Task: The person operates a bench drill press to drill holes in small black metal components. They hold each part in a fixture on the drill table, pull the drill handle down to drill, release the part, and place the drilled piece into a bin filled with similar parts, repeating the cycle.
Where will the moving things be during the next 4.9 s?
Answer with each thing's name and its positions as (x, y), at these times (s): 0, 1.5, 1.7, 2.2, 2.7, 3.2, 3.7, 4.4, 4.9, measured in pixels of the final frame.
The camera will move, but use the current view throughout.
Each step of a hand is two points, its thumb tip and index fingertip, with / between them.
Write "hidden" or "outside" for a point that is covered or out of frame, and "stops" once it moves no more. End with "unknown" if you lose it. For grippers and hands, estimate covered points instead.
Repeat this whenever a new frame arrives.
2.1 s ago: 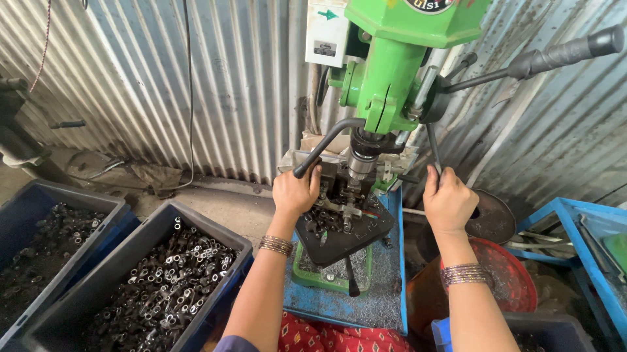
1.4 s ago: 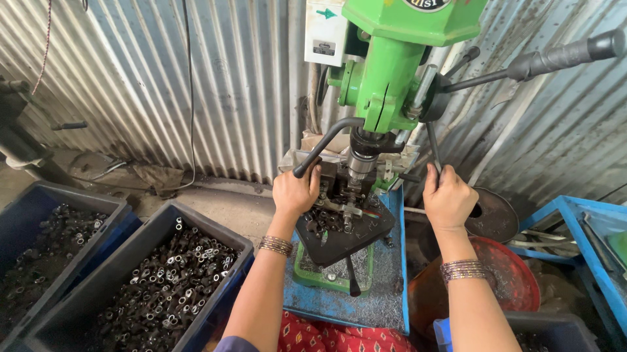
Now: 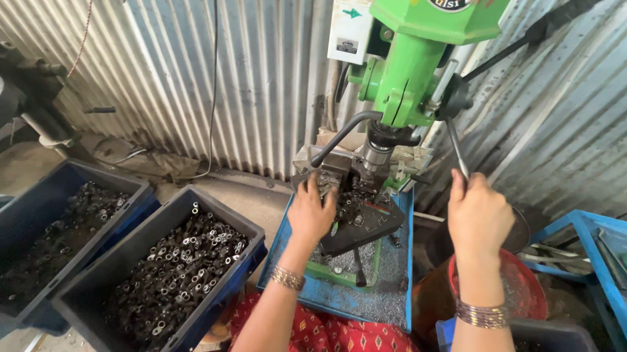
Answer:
small black metal component: (366, 190) (380, 248) hidden hidden hidden hidden hidden hidden hidden
small black metal component: hidden hidden hidden hidden hidden (367, 212) (370, 207) (366, 202) (364, 197)
left hand: (331, 188)/(311, 171) (381, 254)/(371, 235) (460, 318)/(455, 284) (368, 246)/(363, 212) (373, 254)/(377, 228) (370, 233)/(385, 216) (363, 205)/(366, 196) (362, 197)/(360, 186) (367, 202)/(358, 191)
right hand: (456, 172)/(471, 193) (468, 176)/(482, 197) (469, 178)/(482, 198) (470, 176)/(485, 198) (470, 174)/(483, 194) stops

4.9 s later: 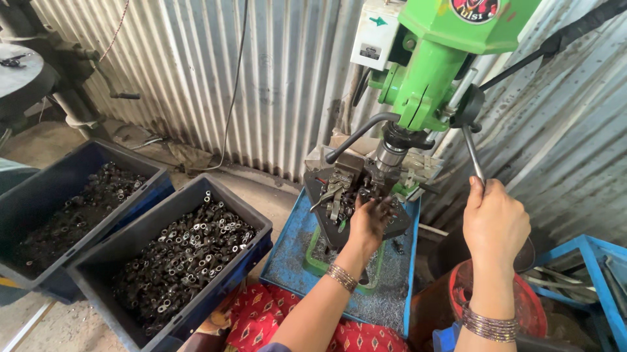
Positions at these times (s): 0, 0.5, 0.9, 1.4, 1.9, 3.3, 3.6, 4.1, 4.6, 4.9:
small black metal component: (371, 197) (371, 190) (372, 197) (372, 182) stops
left hand: (373, 201)/(366, 190) (369, 193)/(364, 186) (386, 200)/(376, 190) (351, 158)/(340, 137) (351, 157)/(342, 152) (344, 154)/(338, 153) stops
right hand: (474, 178)/(485, 198) (474, 178)/(483, 196) (473, 177)/(483, 196) (472, 175)/(483, 196) (457, 173)/(465, 187) (450, 170)/(459, 185) (450, 171)/(458, 183) (449, 171)/(457, 182) stops

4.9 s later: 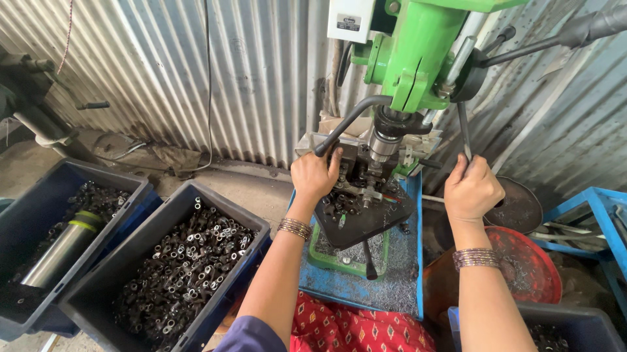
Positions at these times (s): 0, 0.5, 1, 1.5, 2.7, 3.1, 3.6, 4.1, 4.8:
three-spoke drill feed handle: (469, 75) (471, 74) (471, 75) (468, 75) (483, 87) (490, 88) (490, 88) (495, 91) (497, 93)
small black metal component: (372, 177) (372, 177) (372, 177) (372, 177) (380, 203) (373, 200) (426, 274) hidden hidden
left hand: (340, 149)/(332, 147) (340, 149)/(331, 147) (339, 149)/(331, 148) (339, 149)/(330, 149) (366, 198)/(376, 191) (369, 198)/(363, 186) (423, 268)/(408, 250) (417, 223)/(404, 191) (409, 222)/(399, 213)
right hand: (461, 153)/(470, 162) (461, 152)/(472, 161) (461, 151)/(470, 160) (459, 151)/(469, 158) (493, 179)/(503, 194) (498, 181)/(508, 196) (499, 180)/(507, 198) (501, 182)/(511, 200) (503, 182)/(513, 201)

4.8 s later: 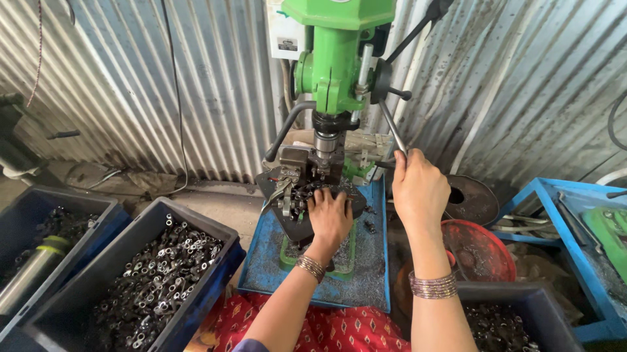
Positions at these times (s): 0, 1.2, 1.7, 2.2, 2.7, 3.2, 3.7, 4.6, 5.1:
small black metal component: (326, 190) (323, 190) (321, 174) stops
left hand: (349, 204)/(341, 197) (328, 187)/(327, 180) (276, 149)/(264, 135) (285, 149)/(273, 164) (284, 149)/(273, 161) (284, 150)/(271, 163) stops
right hand: (397, 151)/(409, 167) (395, 150)/(406, 161) (392, 146)/(404, 159) (385, 146)/(394, 154) (382, 145)/(393, 151) stops

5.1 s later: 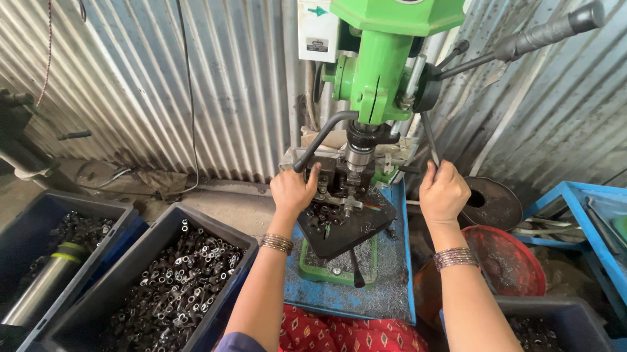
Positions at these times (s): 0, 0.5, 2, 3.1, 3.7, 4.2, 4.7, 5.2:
three-spoke drill feed handle: (427, 88) (430, 89) (430, 89) (450, 99) (447, 98) (444, 97) stops
small black metal component: (353, 187) (353, 187) (353, 187) (413, 256) hidden hidden hidden hidden
small black metal component: hidden hidden hidden hidden hidden (314, 239) (311, 240) (331, 253)
left hand: (319, 164)/(302, 180) (319, 164)/(304, 177) (316, 172)/(292, 153) (413, 264)/(409, 247) (346, 253)/(335, 242) (322, 245)/(314, 239) (321, 246)/(304, 235) (336, 260)/(330, 245)
right hand: (430, 161)/(440, 165) (431, 160)/(440, 165) (426, 167)/(444, 167) (473, 183)/(486, 188) (473, 183)/(485, 189) (471, 181)/(483, 187) stops

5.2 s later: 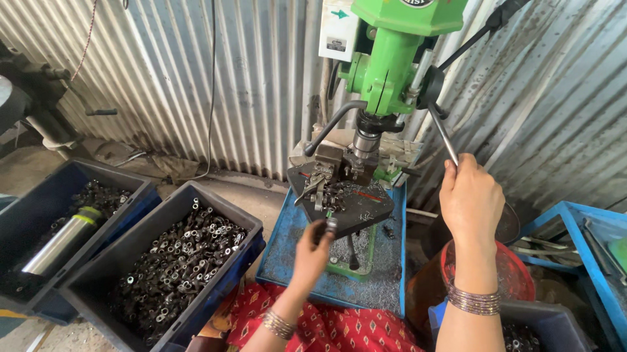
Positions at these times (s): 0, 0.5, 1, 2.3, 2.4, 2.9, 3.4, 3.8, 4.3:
small black metal component: (326, 228) (353, 190) (348, 181) (353, 171) stops
left hand: (330, 234)/(326, 220) (353, 185)/(355, 181) (351, 176)/(345, 175) (322, 144)/(311, 157) (323, 143)/(313, 155) (323, 142)/(316, 151) (322, 143)/(313, 154) (322, 142)/(313, 154) (322, 142)/(310, 158)
right hand: (448, 161)/(459, 168) (449, 163)/(460, 169) (450, 162)/(461, 167) (428, 140)/(445, 158) (426, 140)/(442, 158) (422, 139)/(433, 154) stops

